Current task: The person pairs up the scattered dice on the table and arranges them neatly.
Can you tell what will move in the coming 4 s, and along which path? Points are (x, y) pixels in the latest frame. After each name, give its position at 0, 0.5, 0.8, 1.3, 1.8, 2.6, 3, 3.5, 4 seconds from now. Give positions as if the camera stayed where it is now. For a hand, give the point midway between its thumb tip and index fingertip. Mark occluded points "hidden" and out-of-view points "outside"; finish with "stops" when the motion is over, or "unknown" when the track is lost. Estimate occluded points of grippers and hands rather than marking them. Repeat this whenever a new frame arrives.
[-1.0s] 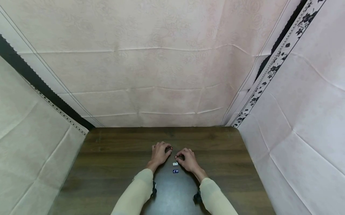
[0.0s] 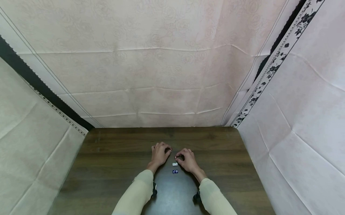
small red die: (171, 149) (171, 150) (171, 152) (173, 156) stops
left hand: (170, 149) (170, 151) (171, 153) (171, 156) (172, 157) stops

